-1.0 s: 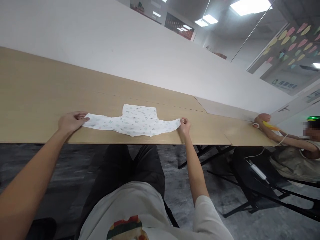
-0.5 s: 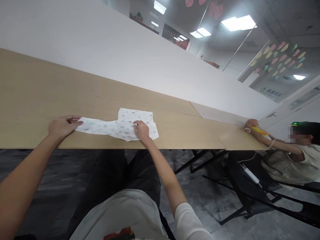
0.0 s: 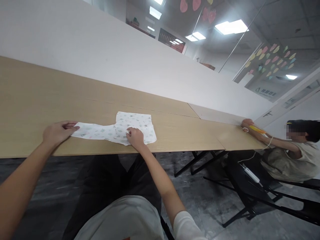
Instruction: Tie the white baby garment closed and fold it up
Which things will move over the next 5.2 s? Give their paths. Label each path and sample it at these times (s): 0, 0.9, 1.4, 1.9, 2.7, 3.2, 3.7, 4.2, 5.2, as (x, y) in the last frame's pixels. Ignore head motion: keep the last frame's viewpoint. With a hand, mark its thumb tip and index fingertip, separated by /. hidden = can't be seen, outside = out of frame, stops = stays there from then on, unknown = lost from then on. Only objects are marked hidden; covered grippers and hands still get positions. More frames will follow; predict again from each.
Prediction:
left hand: (79, 126)/(75, 125) (79, 126)/(75, 125) (79, 127)/(75, 125) (97, 113)/(94, 109) (120, 135)/(122, 132) (121, 137)/(122, 136) (114, 134)/(118, 133) (112, 138)/(116, 137) (119, 124)/(116, 118)
right hand: (128, 133)/(127, 129) (144, 134)/(141, 134) (140, 131)/(139, 134) (172, 128)/(170, 125) (140, 128)/(138, 123) (142, 131)/(139, 127) (149, 132)/(147, 134) (156, 138)/(150, 138) (153, 127)/(151, 128)

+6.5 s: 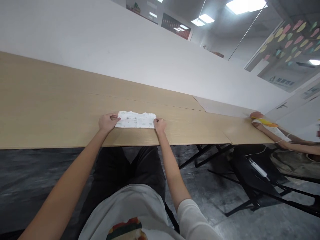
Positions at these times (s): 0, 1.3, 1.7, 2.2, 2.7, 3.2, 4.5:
white patterned baby garment: (137, 120) (136, 120) (136, 120) (136, 121) (137, 121) (137, 98) (133, 128)
left hand: (120, 118)/(118, 117) (116, 117)/(117, 116) (116, 117)/(117, 117) (116, 117)/(117, 117) (124, 114)/(123, 113) (111, 73)/(111, 76) (86, 109)/(86, 109)
right hand: (156, 120)/(155, 120) (158, 120)/(157, 120) (158, 120)/(156, 120) (157, 120)/(155, 120) (154, 116)/(154, 115) (164, 87)/(164, 92) (176, 114)/(173, 113)

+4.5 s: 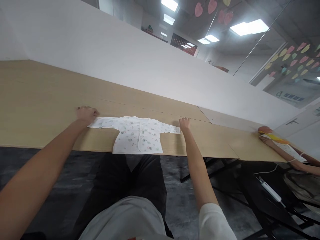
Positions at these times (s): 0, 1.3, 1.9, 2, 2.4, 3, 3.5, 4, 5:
left hand: (98, 114)/(97, 114) (140, 123)/(141, 123) (139, 123)/(140, 123) (140, 123)/(140, 123) (141, 122)/(141, 123) (141, 123)/(141, 123) (141, 122)/(142, 123) (141, 124)/(143, 125) (140, 128)/(140, 130)
right hand: (182, 124)/(179, 123) (143, 123)/(142, 123) (144, 123)/(143, 124) (145, 123)/(144, 124) (145, 123)/(144, 124) (144, 124)/(143, 124) (144, 123)/(143, 124) (147, 121)/(145, 123) (144, 130)/(142, 130)

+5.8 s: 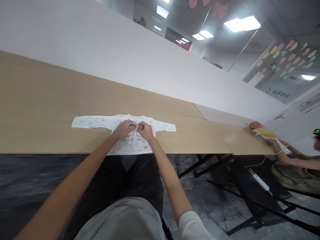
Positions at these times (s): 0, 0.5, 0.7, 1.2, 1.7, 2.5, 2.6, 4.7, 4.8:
left hand: (136, 126)/(135, 128) (135, 126)/(135, 127) (135, 126)/(135, 127) (133, 126)/(134, 127) (132, 127)/(134, 123) (133, 131)/(133, 133) (133, 132)/(133, 133) (132, 120)/(135, 120) (132, 120)/(135, 119)
right hand: (139, 129)/(136, 126) (137, 128)/(136, 125) (136, 128)/(135, 125) (137, 129)/(135, 124) (134, 127)/(133, 128) (137, 134)/(135, 134) (137, 134)/(135, 135) (136, 119)/(138, 122) (137, 120)/(138, 121)

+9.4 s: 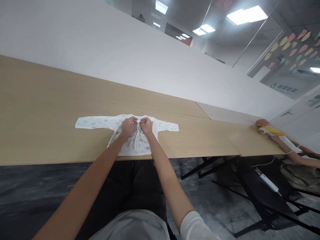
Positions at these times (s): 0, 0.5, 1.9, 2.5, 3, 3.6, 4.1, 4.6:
left hand: (134, 121)/(137, 119) (133, 124)/(135, 125) (138, 127)/(138, 127) (136, 128)/(136, 129) (135, 127)/(138, 127) (133, 129)/(135, 130) (136, 136)/(138, 136) (136, 136)/(137, 137)
right hand: (142, 122)/(140, 120) (137, 124)/(137, 125) (139, 129)/(138, 125) (140, 129)/(140, 124) (140, 128)/(139, 125) (139, 128)/(138, 127) (138, 136)/(137, 133) (138, 136)/(138, 132)

